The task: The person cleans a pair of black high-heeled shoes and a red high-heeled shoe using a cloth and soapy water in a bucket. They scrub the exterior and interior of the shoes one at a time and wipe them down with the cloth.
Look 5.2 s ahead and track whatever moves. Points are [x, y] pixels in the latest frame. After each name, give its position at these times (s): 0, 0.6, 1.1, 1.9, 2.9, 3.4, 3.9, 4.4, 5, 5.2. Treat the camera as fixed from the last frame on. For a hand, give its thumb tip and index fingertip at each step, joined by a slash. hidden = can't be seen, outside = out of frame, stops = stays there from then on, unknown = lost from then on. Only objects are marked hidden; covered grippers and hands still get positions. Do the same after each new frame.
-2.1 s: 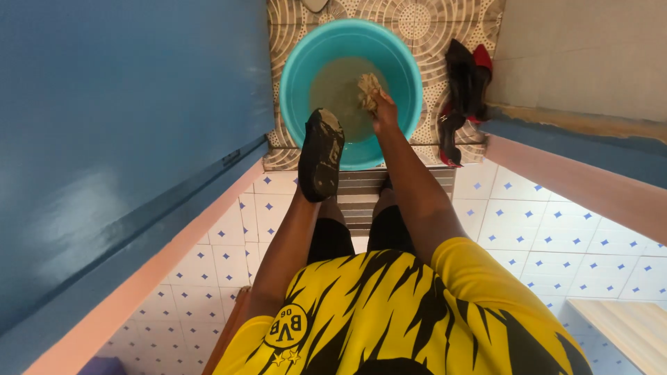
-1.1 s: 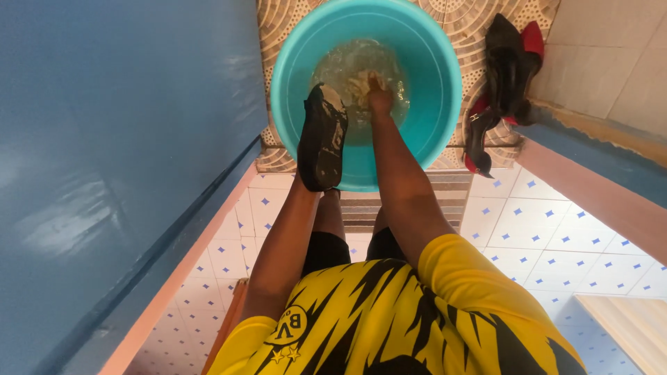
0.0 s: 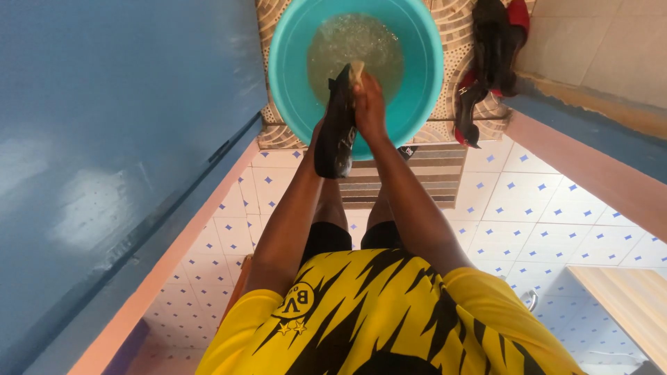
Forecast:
black pointed shoe with bow: [336, 123] [337, 115] [346, 121] [344, 98] [347, 131] [359, 96] [339, 154] [336, 148] [359, 115] [368, 111]
beige cleaning cloth: [357, 75] [340, 126] [366, 42] [339, 185] [362, 195] [359, 209] [414, 61] [409, 79] [384, 92] [387, 86]
left hand: [332, 90]/[353, 77] [332, 87]/[353, 72] [337, 89]/[360, 73] [329, 63]/[356, 46] [344, 115]/[363, 81] [362, 83]/[390, 66] [327, 126]/[355, 103] [336, 132]/[340, 96] [365, 109]/[368, 70] [377, 114]/[375, 75]
right hand: [358, 83]/[358, 70] [349, 142]/[336, 122] [373, 48]/[363, 31] [356, 199]/[338, 196] [371, 197]/[352, 205] [373, 199]/[348, 206] [441, 51]/[422, 23] [406, 52]/[402, 56] [387, 64]/[382, 72] [392, 52]/[377, 71]

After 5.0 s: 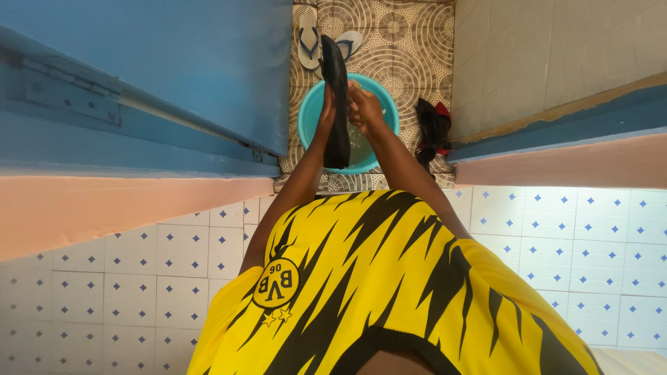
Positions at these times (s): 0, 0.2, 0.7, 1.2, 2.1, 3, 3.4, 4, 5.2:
black pointed shoe with bow: [337, 101] [341, 93] [339, 72] [342, 82] [340, 88] [341, 104] [337, 111] [337, 113] [314, 104]
beige cleaning cloth: [352, 104] [354, 100] [359, 90] [370, 93] [356, 100] [360, 108] [375, 101] [367, 93] [374, 120]
left hand: [340, 91]/[340, 73] [346, 91]/[344, 71] [348, 88]/[340, 67] [349, 97]/[349, 68] [346, 99]/[347, 81] [342, 93]/[337, 71] [341, 96]/[337, 73] [340, 98]/[335, 73] [321, 94]/[316, 69]
right hand: [352, 82]/[350, 93] [354, 79]/[348, 96] [364, 73]/[357, 67] [373, 75]/[369, 63] [360, 74]/[363, 91] [363, 80]/[362, 97] [385, 65]/[379, 89] [377, 73]/[362, 64] [390, 98]/[394, 94]

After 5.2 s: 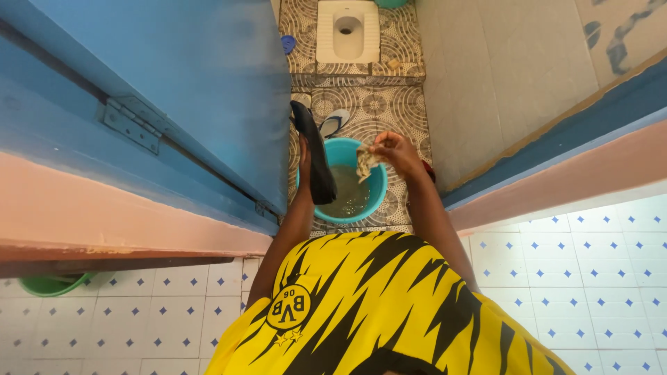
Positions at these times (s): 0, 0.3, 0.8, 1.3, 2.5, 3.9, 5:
black pointed shoe with bow: [315, 153] [323, 133] [335, 103] [350, 52] [335, 116] [352, 117] [331, 94]
beige cleaning cloth: [366, 162] [349, 143] [364, 148] [349, 98] [350, 87] [369, 120] [315, 134]
left hand: [321, 144]/[316, 126] [326, 140]/[319, 119] [337, 123]/[331, 102] [352, 130]/[356, 101] [364, 140]/[359, 120] [356, 141]/[359, 125] [319, 129]/[328, 106]
right hand: [377, 143]/[380, 140] [381, 121]/[387, 119] [362, 159]/[363, 147] [336, 146]/[334, 106] [354, 110]/[341, 82] [380, 99]/[360, 81] [303, 165]/[310, 117]

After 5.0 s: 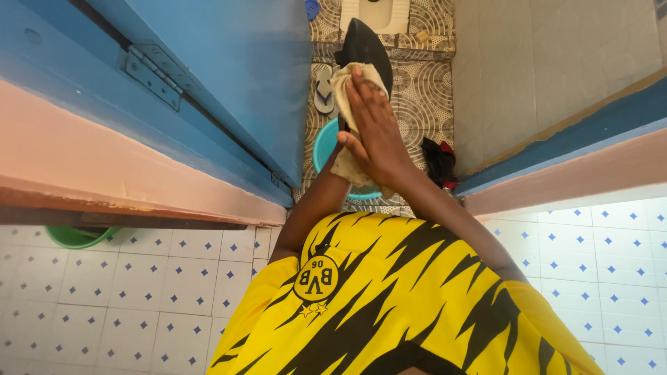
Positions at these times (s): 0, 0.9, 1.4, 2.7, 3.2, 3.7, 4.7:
black pointed shoe with bow: [367, 65] [381, 120] [368, 113] [360, 78] [400, 67] [381, 77] [355, 77]
beige cleaning cloth: [352, 104] [401, 83] [380, 105] [366, 132] [404, 132] [363, 124] [372, 91]
left hand: [352, 101]/[361, 78] [378, 115]/[381, 96] [364, 106]/[387, 93] [357, 60]/[351, 48] [379, 75]/[375, 50] [322, 61]/[356, 52] [318, 53]/[370, 41]
right hand: [336, 136]/[348, 85] [404, 44]/[388, 54] [394, 76]/[399, 67] [362, 115]/[371, 96] [416, 99]/[397, 89] [417, 114]/[389, 107] [342, 163]/[356, 105]

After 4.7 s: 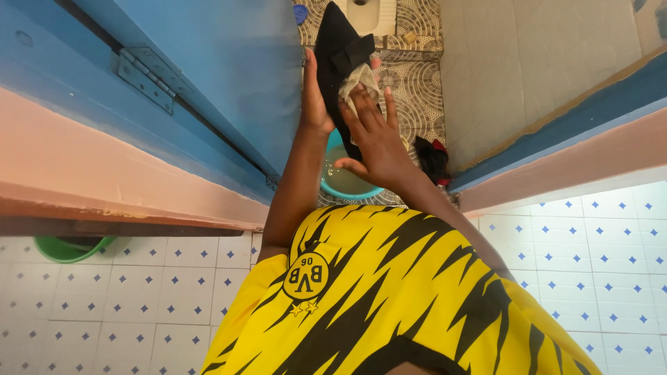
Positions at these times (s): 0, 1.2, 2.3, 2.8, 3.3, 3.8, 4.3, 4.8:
black pointed shoe with bow: [342, 75] [322, 84] [345, 88] [330, 85] [347, 49] [335, 59] [313, 74] [377, 54]
beige cleaning cloth: [359, 87] [354, 131] [347, 91] [361, 113] [342, 76] [337, 91] [386, 121] [340, 75]
left hand: [304, 52]/[355, 39] [273, 49]/[313, 18] [311, 63]/[349, 47] [284, 55]/[335, 44] [325, 91]/[337, 62] [294, 65]/[341, 52] [262, 69]/[290, 34] [312, 107]/[337, 66]
right hand: [332, 161]/[344, 102] [355, 136]/[353, 121] [321, 127]/[352, 114] [373, 113]/[370, 115] [315, 143]/[334, 102] [327, 129]/[332, 116] [410, 110]/[405, 99] [313, 115]/[330, 66]

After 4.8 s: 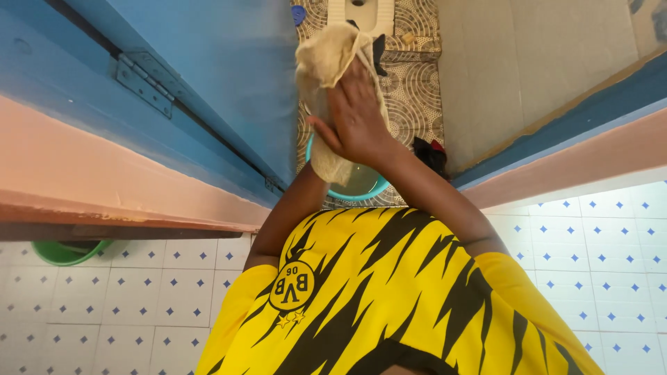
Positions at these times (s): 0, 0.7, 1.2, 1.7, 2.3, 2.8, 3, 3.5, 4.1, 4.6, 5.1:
black pointed shoe with bow: [373, 57] [358, 127] [350, 97] [352, 91] [308, 68] [335, 79] [335, 69] [343, 84] [329, 80] [332, 81] [315, 78]
beige cleaning cloth: [336, 78] [383, 77] [401, 96] [350, 90] [411, 150] [378, 96] [367, 95] [360, 137] [382, 118] [378, 141] [352, 126]
left hand: [309, 110]/[333, 69] [346, 108]/[361, 84] [334, 81]/[334, 57] [326, 76]/[338, 53] [240, 52]/[290, 23] [282, 52]/[329, 20] [292, 51]/[338, 19] [304, 60]/[347, 47] [291, 77]/[315, 27] [307, 89]/[315, 39] [292, 67]/[289, 55]
right hand: [310, 119]/[326, 70] [434, 2]/[423, 0] [427, 72]/[418, 62] [354, 106]/[346, 89] [428, 116]/[410, 118] [381, 121]/[385, 86] [349, 138]/[340, 100] [361, 154]/[358, 131] [372, 148]/[374, 123] [379, 132]/[369, 125] [346, 152]/[346, 122]

